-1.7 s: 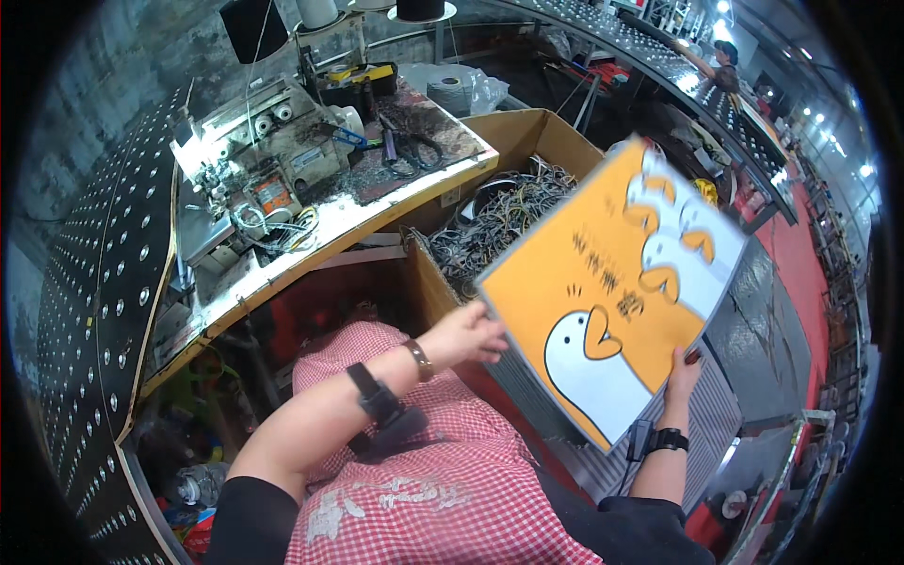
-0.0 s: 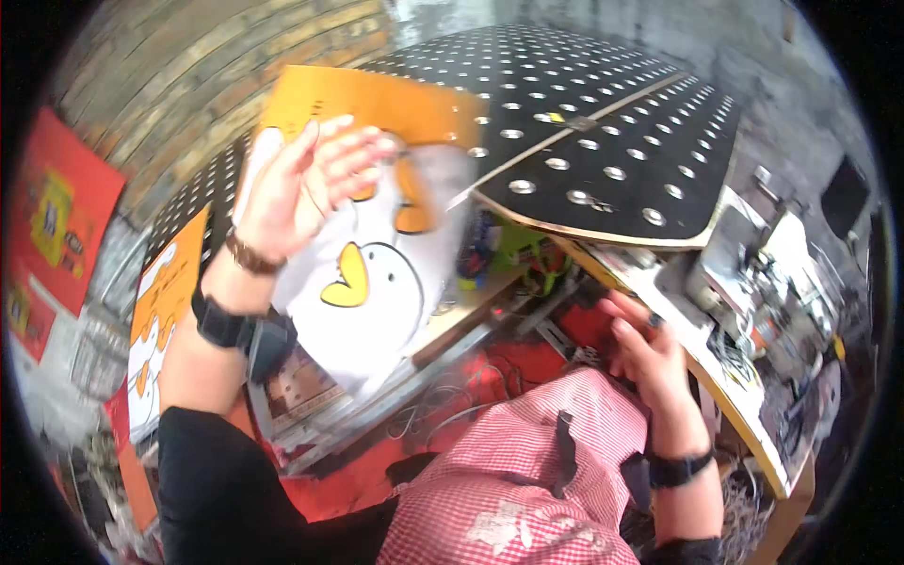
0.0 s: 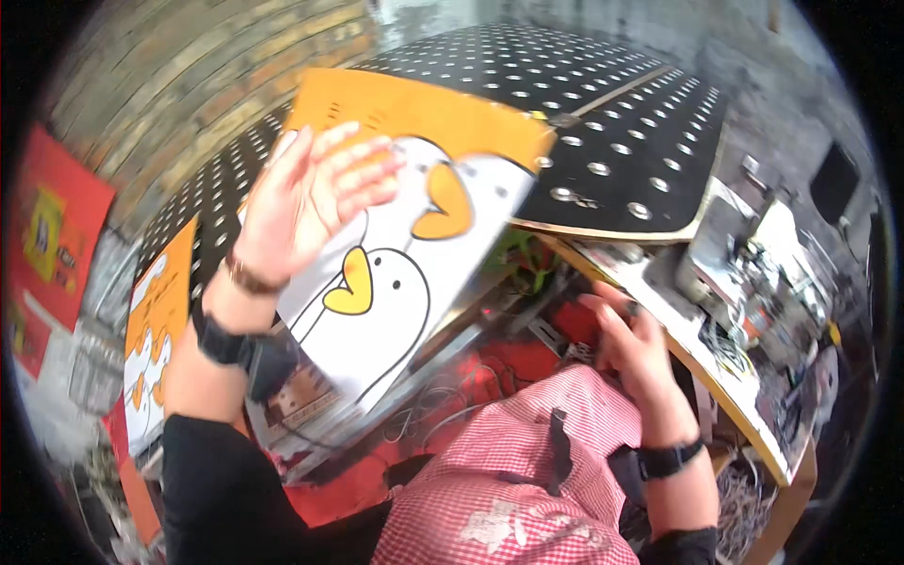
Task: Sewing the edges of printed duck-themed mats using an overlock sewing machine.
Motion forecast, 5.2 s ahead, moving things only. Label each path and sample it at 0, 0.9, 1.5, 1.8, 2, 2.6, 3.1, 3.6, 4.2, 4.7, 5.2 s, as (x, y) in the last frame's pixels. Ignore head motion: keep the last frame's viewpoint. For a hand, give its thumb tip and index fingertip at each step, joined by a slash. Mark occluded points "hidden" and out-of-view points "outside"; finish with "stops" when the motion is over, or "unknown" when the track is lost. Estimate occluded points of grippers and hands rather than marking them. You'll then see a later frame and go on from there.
orange duck-print mat: (388, 212) (554, 288) (584, 258) (621, 229) (631, 218) (665, 177) (646, 145) (624, 234) (576, 292) (600, 294) (654, 257)
red and black thread snips: (634, 309) (719, 354) (717, 363) (710, 387) (712, 390) (730, 343) (731, 317) (677, 352) (724, 313) (722, 336) (719, 350)
left hand: (320, 132)/(370, 128) (374, 264)/(402, 256) (398, 227)/(415, 222) (445, 183)/(460, 183) (461, 170)/(473, 170) (533, 128)/(537, 127) (564, 108)/(551, 94) (496, 240)/(484, 205) (405, 253)/(443, 241) (472, 268)/(488, 260) (359, 240)/(416, 221)
right hand: (604, 310)/(600, 291) (706, 332)/(699, 332) (701, 342)/(698, 335) (695, 364)/(708, 350) (697, 369)/(714, 350) (719, 328)/(723, 321) (722, 302)/(735, 280) (662, 338)/(662, 354) (709, 305)/(724, 288) (714, 323)/(726, 308) (713, 333)/(726, 319)

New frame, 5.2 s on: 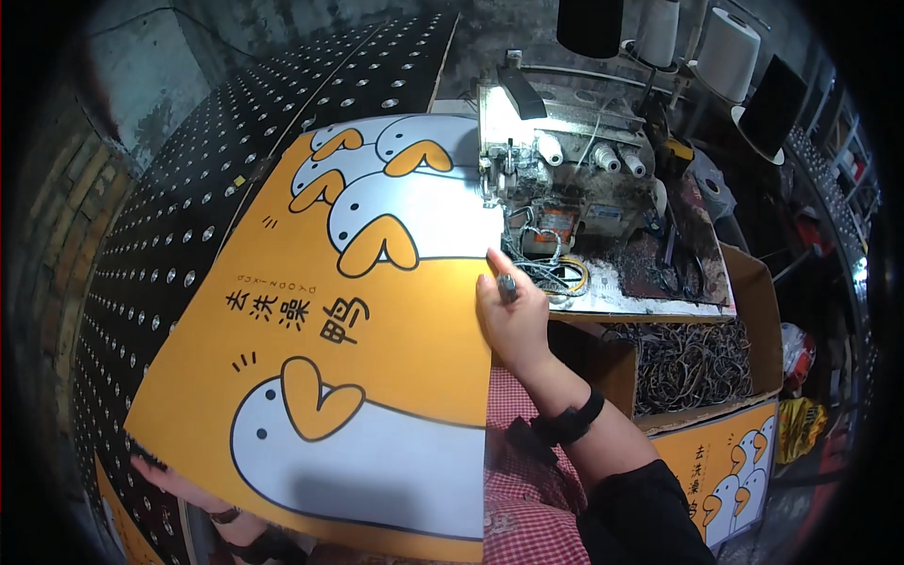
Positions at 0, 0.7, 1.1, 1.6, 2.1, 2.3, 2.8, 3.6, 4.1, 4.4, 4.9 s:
orange duck-print mat: (336, 282) (360, 197) (373, 156) (389, 117) (330, 128) (272, 215) (284, 303) (305, 247) (323, 186) (336, 154) (322, 139)
red and black thread snips: (507, 288) (518, 365) (524, 348) (512, 253) (515, 278) (529, 267) (498, 238) (521, 306) (526, 309) (519, 260) (489, 258)
left hand: (147, 445)/(161, 405) (195, 330)/(206, 312) (220, 260)/(221, 243) (255, 184)/(257, 176) (244, 247)/(232, 221) (156, 391)/(182, 329) (197, 410)/(178, 383) (230, 358)/(214, 324) (250, 257)/(244, 232) (271, 210)/(267, 194) (281, 176)/(251, 165)
right hand: (485, 280)/(495, 252) (480, 353)/(488, 319) (486, 337)/(490, 321) (495, 252)/(494, 244) (494, 268)/(494, 246) (499, 253)/(504, 226) (461, 244)/(472, 216) (486, 302)/(494, 272) (489, 303)/(492, 285) (496, 259)/(496, 251) (459, 244)/(462, 221)

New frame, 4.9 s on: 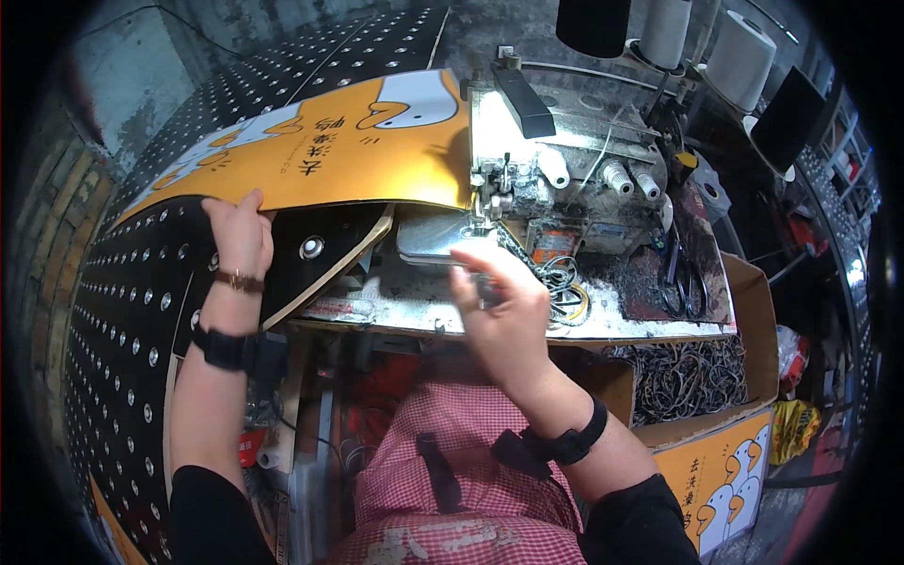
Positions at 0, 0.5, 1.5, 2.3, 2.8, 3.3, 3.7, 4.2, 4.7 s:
orange duck-print mat: (304, 147) (264, 307) (271, 425) (321, 333) (340, 261) (359, 198) (369, 161) (379, 124) (369, 103)
red and black thread snips: (489, 292) (283, 383) (494, 265) (504, 321) (509, 333) (516, 386) (526, 391) (537, 381) (538, 380)
left hand: (260, 189)/(228, 178) (162, 432)/(176, 387) (159, 466)/(177, 426) (195, 410)/(211, 372) (172, 433)/(182, 395) (195, 352)/(194, 331) (210, 285)/(203, 266) (240, 208)/(235, 199) (254, 161)/(249, 166)
right hand: (455, 276)/(459, 249) (280, 409)/(296, 399) (467, 274)/(476, 238) (472, 325)/(484, 290) (478, 328)/(493, 289) (477, 375)/(487, 337) (488, 375)/(492, 343) (501, 361)/(499, 335) (501, 363)/(500, 339)

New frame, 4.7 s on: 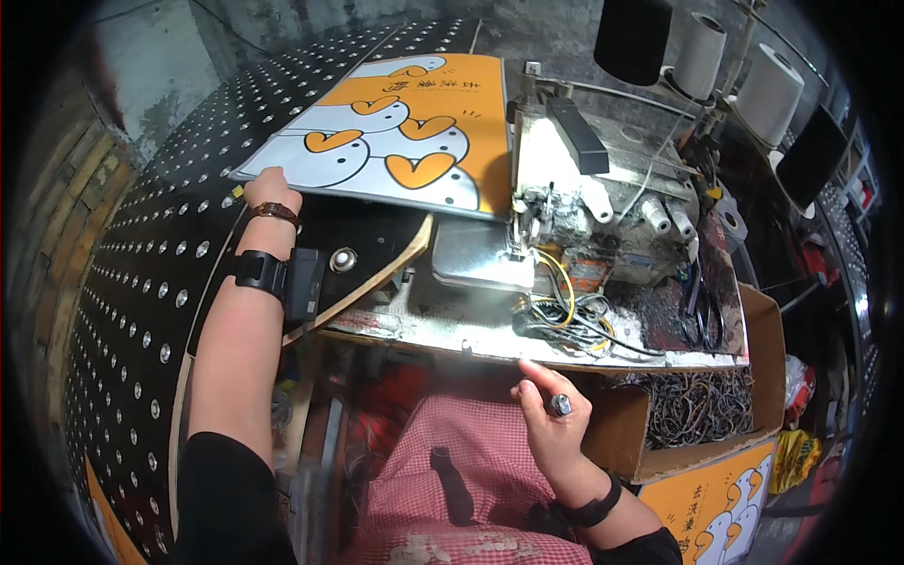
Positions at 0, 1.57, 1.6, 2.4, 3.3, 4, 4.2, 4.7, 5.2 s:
orange duck-print mat: (398, 113) (390, 135) (390, 136) (367, 136) (327, 296) (680, 525) (684, 515) hidden hidden
red and black thread snips: (559, 405) (464, 259) (464, 259) (427, 207) (473, 453) outside outside hidden hidden
left hand: (277, 164)/(271, 168) (439, 227)/(439, 216) (439, 226)/(439, 216) (415, 200)/(414, 187) (203, 425)/(190, 393) (591, 544)/(596, 525) (556, 456)/(574, 435) (139, 510)/(124, 515) unknown
right hand: (524, 387)/(524, 363) (476, 241)/(450, 273) (477, 242)/(451, 274) (430, 226)/(440, 210) (431, 434)/(385, 382) outside outside (733, 438)/(739, 438) (621, 325)/(617, 320)

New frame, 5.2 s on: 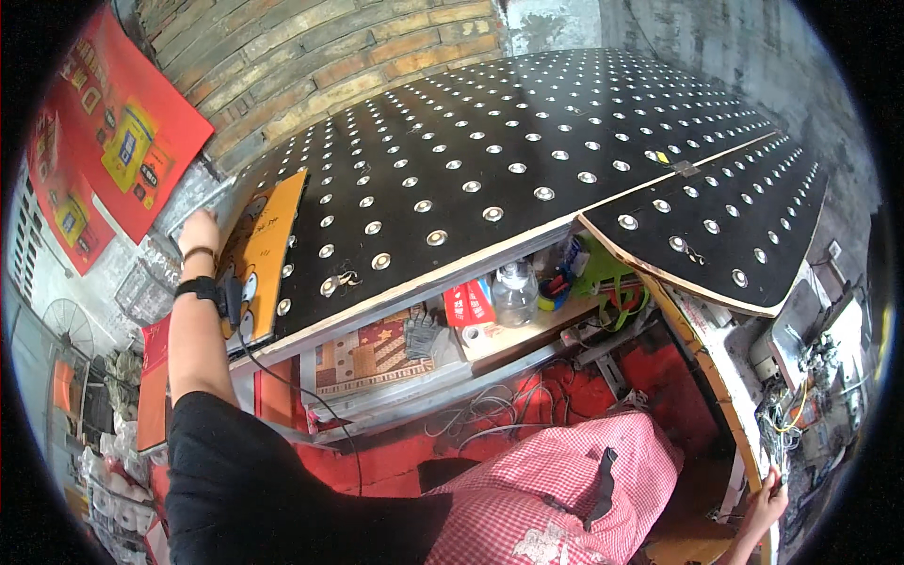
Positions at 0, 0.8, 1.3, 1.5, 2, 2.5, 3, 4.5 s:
orange duck-print mat: (243, 254) (640, 259) (690, 339) (702, 335) (730, 315) (763, 286) (773, 255) (746, 312)
red and black thread snips: hidden (686, 364) (774, 416) (776, 410) (764, 434) (752, 463) (778, 433) (793, 375)
left hand: (214, 210)/(206, 219) (448, 261)/(453, 248) (472, 257)/(483, 239) (478, 256)/(489, 235) (519, 234)/(525, 218) (589, 198)/(594, 189) (633, 175)/(637, 172) (551, 230)/(543, 227)
right hand: (771, 477)/(769, 474) (674, 351)/(669, 358) (770, 394)/(763, 393) (774, 387)/(767, 388) (756, 410)/(753, 407) (746, 437)/(756, 425) (770, 410)/(772, 405) (783, 355)/(795, 350)

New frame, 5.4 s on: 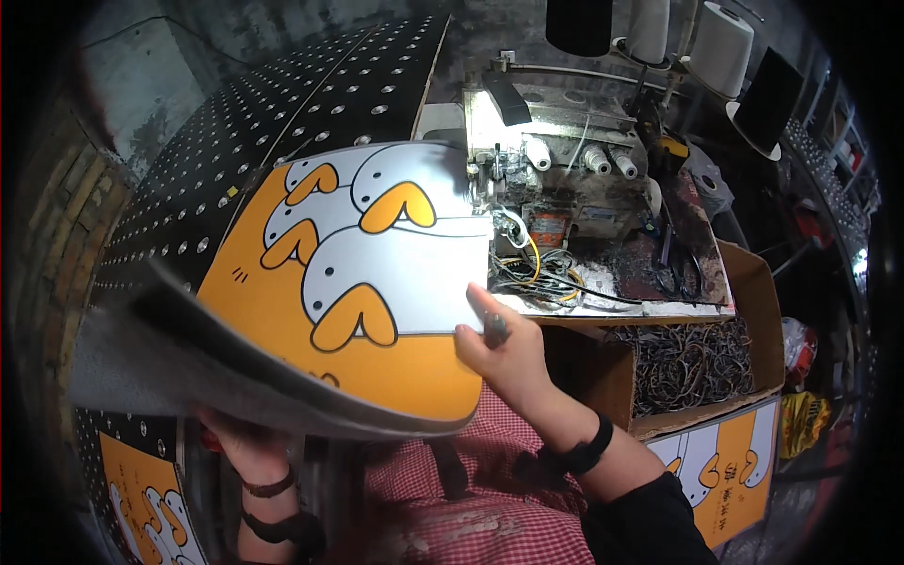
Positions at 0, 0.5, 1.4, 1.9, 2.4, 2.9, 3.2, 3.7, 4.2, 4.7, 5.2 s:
orange duck-print mat: (304, 332) (341, 275) (362, 170) (375, 132) (365, 109) (290, 244) (285, 257) (282, 323) (291, 285) (303, 224) (328, 167)
red and black thread snips: (494, 329) (507, 252) (522, 346) (513, 278) (497, 270) (425, 387) (501, 213) (493, 255) (508, 274) (521, 325) (517, 267)
left hand: (192, 399)/(223, 362) (150, 435)/(165, 400) (207, 292)/(207, 273) (240, 216)/(240, 201) (250, 176)/(244, 164) (170, 343)/(202, 307) (212, 336)/(201, 315) (209, 434)/(189, 409) (221, 392)/(204, 366) (240, 299)/(226, 277) (270, 224)/(260, 206)
right hand: (462, 329)/(475, 287) (485, 257)/(487, 238) (480, 341)/(486, 312) (491, 273)/(493, 266) (481, 262)/(483, 240) (398, 372)/(397, 352) (472, 205)/(468, 197) (460, 269)/(470, 231) (472, 279)/(482, 246) (478, 325)/(484, 288) (488, 268)/(486, 263)

